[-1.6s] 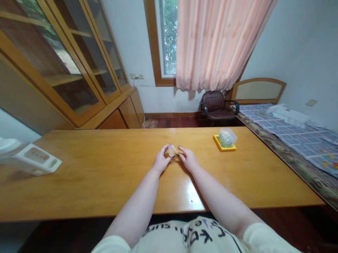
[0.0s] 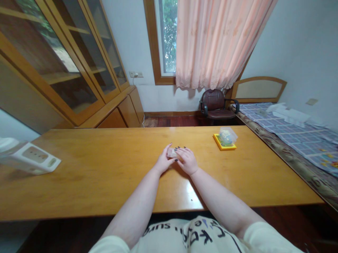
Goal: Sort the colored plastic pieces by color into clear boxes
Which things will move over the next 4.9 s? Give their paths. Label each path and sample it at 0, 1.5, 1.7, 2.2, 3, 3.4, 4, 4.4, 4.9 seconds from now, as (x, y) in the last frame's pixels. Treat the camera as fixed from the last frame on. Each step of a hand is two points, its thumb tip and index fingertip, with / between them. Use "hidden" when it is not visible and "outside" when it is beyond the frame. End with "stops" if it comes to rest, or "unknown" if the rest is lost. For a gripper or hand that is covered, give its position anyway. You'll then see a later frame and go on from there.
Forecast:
small clear plastic box with white label: (172, 153) (149, 141) stops
clear plastic box: (226, 133) (226, 133) (194, 138) (175, 150) (176, 151) (177, 151) (177, 148) (178, 149) (178, 151)
left hand: (176, 158)/(171, 144) (155, 147)/(152, 140) (169, 146)/(168, 140) (176, 151)/(173, 145) (180, 154)/(174, 148) (181, 154)/(175, 149) (179, 152)/(173, 145) (176, 157)/(173, 143) (177, 160)/(178, 146)
right hand: (176, 159)/(174, 152) (221, 136)/(230, 131) (196, 144)/(199, 136) (178, 157)/(177, 150) (181, 156)/(177, 153) (181, 156)/(178, 156) (185, 151)/(181, 149) stops

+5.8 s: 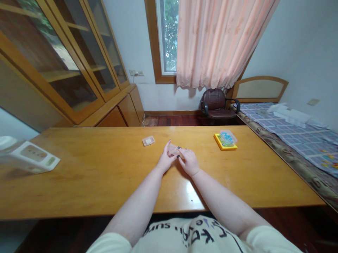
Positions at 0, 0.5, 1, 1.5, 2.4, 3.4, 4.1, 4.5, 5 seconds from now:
clear plastic box: (174, 150) (182, 145) (179, 145) (165, 142) (157, 135) stops
clear plastic box: (228, 137) (228, 137) (228, 137) (228, 137) (228, 137) (180, 144) (173, 152) stops
left hand: (179, 155)/(170, 141) (165, 148)/(157, 140) (163, 147)/(159, 136) (163, 146)/(162, 139) (160, 141)/(158, 134) (170, 150)/(171, 143) (175, 153)/(174, 148) (175, 153)/(172, 146) (175, 153)/(171, 145)
right hand: (179, 157)/(177, 150) (184, 152)/(183, 145) (183, 151)/(181, 146) (186, 149)/(185, 143) (187, 149)/(185, 146) (185, 149)/(184, 140) (178, 156)/(174, 150) stops

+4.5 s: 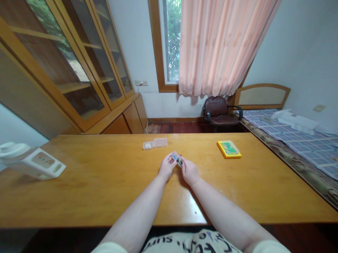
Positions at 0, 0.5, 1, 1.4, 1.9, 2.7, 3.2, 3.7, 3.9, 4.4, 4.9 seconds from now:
clear plastic box: (177, 159) (176, 159) (176, 158) (177, 159) (178, 159) (178, 158) (179, 159) (176, 157) (176, 158) (186, 149) (175, 142)
left hand: (178, 160)/(175, 153) (178, 161)/(175, 153) (181, 162)/(178, 157) (181, 162)/(178, 157) (181, 162)/(176, 155) (179, 166)/(174, 152) (179, 167)/(175, 153) (177, 161)/(172, 152) (179, 162)/(174, 153) (169, 154)/(168, 151) (167, 155)/(168, 153)
right hand: (182, 163)/(178, 157) (182, 163)/(178, 158) (182, 163)/(178, 159) (182, 163)/(178, 159) (185, 160)/(180, 157) (188, 158)/(184, 156) (188, 158)/(185, 155) (176, 168)/(178, 156) (180, 164)/(178, 156) (188, 154)/(186, 148) (175, 151)/(175, 142)

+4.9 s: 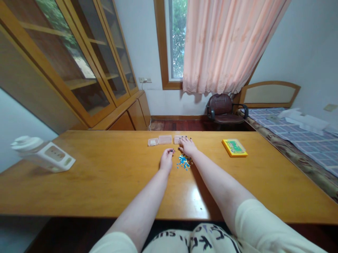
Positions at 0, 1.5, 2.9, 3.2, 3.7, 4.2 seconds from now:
clear plastic box: (236, 146) (235, 145) (185, 152) stops
left hand: (172, 151)/(172, 150) (159, 147)/(152, 141) (188, 155)/(181, 149) stops
right hand: (179, 148)/(179, 139) (233, 149)/(241, 144) (189, 158)/(184, 153) (190, 158)/(186, 156) (190, 157)/(187, 156) (191, 155)/(188, 153)

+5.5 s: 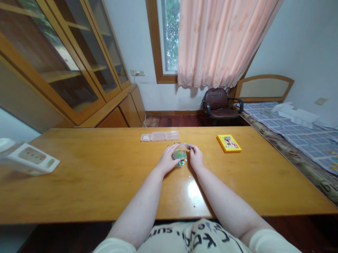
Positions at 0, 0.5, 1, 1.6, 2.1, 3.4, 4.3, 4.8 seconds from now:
clear plastic box: (181, 150) (176, 150) (184, 144) (185, 135) stops
yellow plastic case with picture lid: (229, 143) (229, 143) (229, 143) (229, 143) (229, 143) (231, 144) (175, 144) (176, 144)
left hand: (181, 160)/(179, 145) (180, 152)/(173, 144) (176, 148)/(172, 144) (168, 147)/(169, 146) (169, 147)/(171, 146) (170, 147)/(172, 147) (175, 148)/(175, 143) (174, 148)/(173, 142)
right hand: (190, 149)/(187, 146) (180, 157)/(180, 148) (188, 149)/(188, 143) (192, 144)/(188, 137) (191, 143)/(187, 136) (209, 140)/(217, 133) (176, 154)/(178, 141) (182, 150)/(182, 140)

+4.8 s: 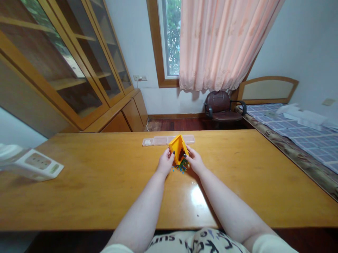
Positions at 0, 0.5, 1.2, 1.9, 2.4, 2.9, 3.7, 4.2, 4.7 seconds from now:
yellow plastic case with picture lid: (178, 149) (180, 146) (184, 145) (184, 145) (181, 143) (180, 146) (206, 139) stops
left hand: (176, 152)/(176, 147) (172, 154)/(169, 144) (171, 154)/(167, 145) (170, 155)/(169, 147) (170, 153)/(167, 144) (178, 158)/(181, 148) (180, 161)/(176, 151) stops
right hand: (184, 155)/(184, 145) (191, 150)/(189, 147) (193, 149)/(191, 148) (193, 149)/(191, 147) (188, 153)/(186, 149) (183, 159)/(183, 146) (208, 146)/(205, 139) (188, 153)/(186, 149) (194, 170)/(199, 157)

